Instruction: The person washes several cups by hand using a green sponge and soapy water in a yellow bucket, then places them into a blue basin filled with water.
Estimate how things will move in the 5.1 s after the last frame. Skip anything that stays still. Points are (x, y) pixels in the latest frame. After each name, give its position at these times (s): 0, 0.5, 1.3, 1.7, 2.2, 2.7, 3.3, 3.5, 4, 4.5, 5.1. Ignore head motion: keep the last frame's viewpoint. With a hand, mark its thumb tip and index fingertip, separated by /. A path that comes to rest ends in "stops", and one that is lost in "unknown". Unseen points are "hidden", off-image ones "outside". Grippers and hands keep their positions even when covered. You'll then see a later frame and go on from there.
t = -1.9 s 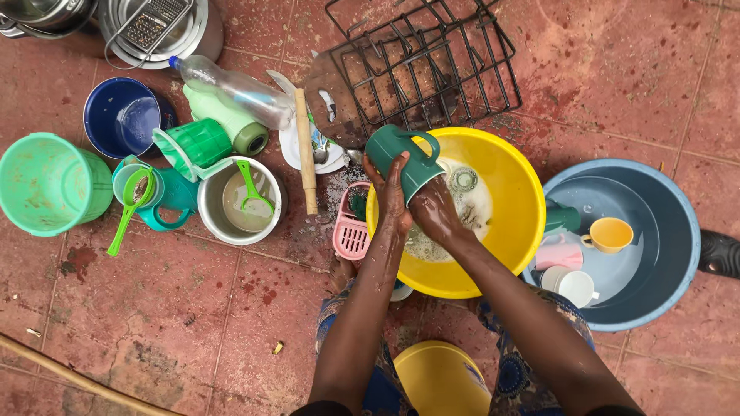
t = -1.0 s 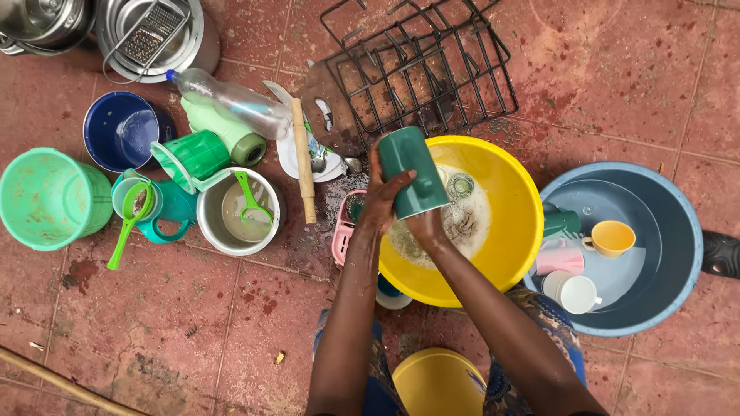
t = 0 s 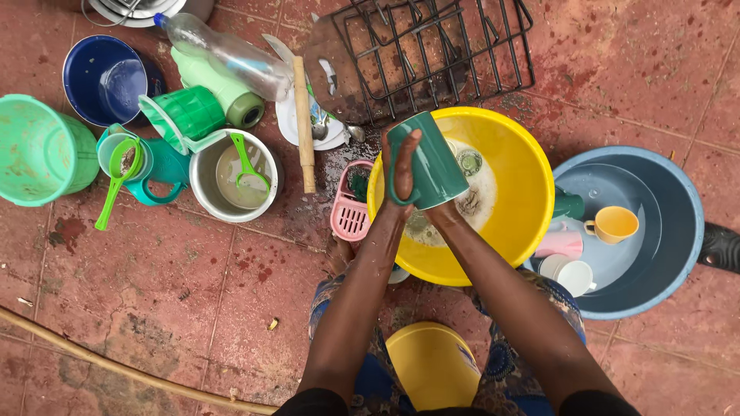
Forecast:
dark green mug with white interior: (429, 161) (425, 156) (370, 150) (369, 143) (367, 142) (387, 139) (418, 151) (417, 155) (418, 150) (437, 169) (426, 177)
dark green scouring sponge: hidden hidden (418, 173) (418, 174) (420, 173) (424, 198) (453, 124) (453, 152) (445, 149) (468, 130) (444, 127)
left hand: (411, 133)/(409, 125) (404, 133)/(416, 123) (333, 129)/(375, 117) (337, 135)/(365, 126) (326, 123)/(365, 107) (351, 125)/(378, 94) (429, 144)/(400, 105) (422, 135)/(401, 110) (434, 137)/(409, 109) (455, 165)/(430, 124) (398, 143)/(400, 113)
right hand: (417, 164)/(414, 148) (440, 153)/(420, 146) (428, 157)/(418, 148) (428, 155)/(417, 150) (432, 153)/(421, 149) (432, 160)/(413, 159) (466, 126)/(454, 117) (466, 143)/(450, 135) (452, 140)/(452, 115) (480, 145)/(469, 120) (459, 134)/(440, 116)

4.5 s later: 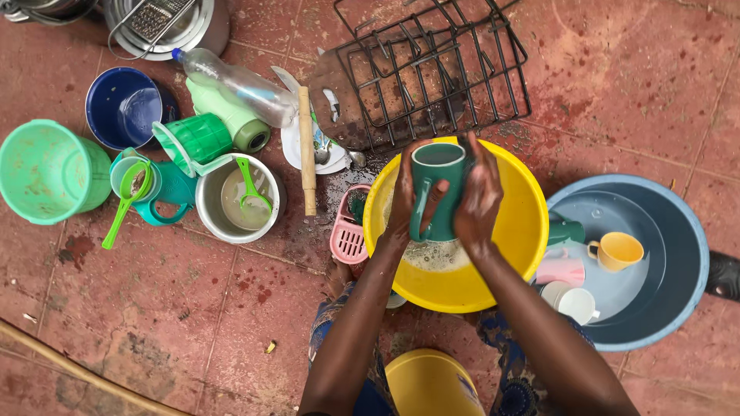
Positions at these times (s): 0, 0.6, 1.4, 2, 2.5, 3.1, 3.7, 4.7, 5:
dark green mug with white interior: (437, 191) (427, 198) (406, 185) (448, 173) (430, 193) (425, 189) (418, 193) (399, 226) (389, 223)
dark green scouring sponge: (466, 154) (444, 150) (442, 194) (475, 197) hidden hidden (470, 169) (473, 164) (474, 162)
left hand: (453, 188)/(430, 147) (398, 166)/(402, 136) (392, 158)/(416, 152) (408, 163)/(427, 123) (427, 158)/(413, 159) (403, 176)/(397, 179) (420, 158)/(407, 170) (409, 199)/(403, 195) (390, 194)/(383, 192)
right hand: (478, 168)/(468, 143) (457, 157)/(440, 139) (403, 219)/(432, 151) (487, 157)/(467, 144) (467, 163)/(447, 154) (443, 170)/(434, 150) (464, 159)/(457, 167) (469, 156)/(463, 154) (469, 154)/(464, 153)

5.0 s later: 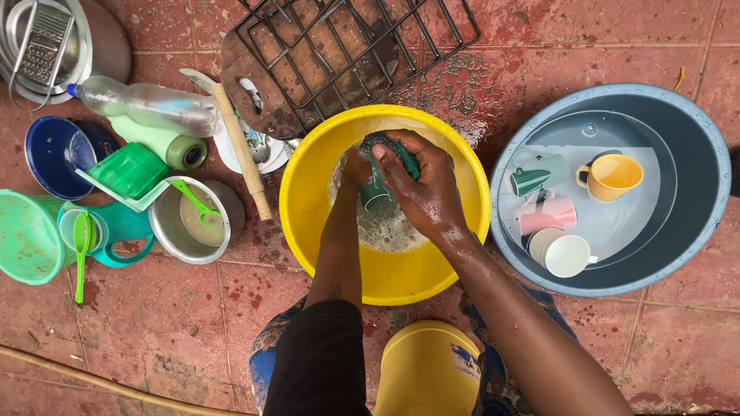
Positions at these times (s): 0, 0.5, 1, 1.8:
dark green mug with white interior: (377, 193) (375, 205) (372, 215) (387, 231)
left hand: (369, 162)/(363, 161) (371, 173)/(365, 174) (371, 180)/(381, 187) (385, 167)/(402, 166)
right hand: (375, 150)/(381, 142) (374, 149)/(377, 142) (390, 138)/(383, 135) (393, 143)/(377, 131)

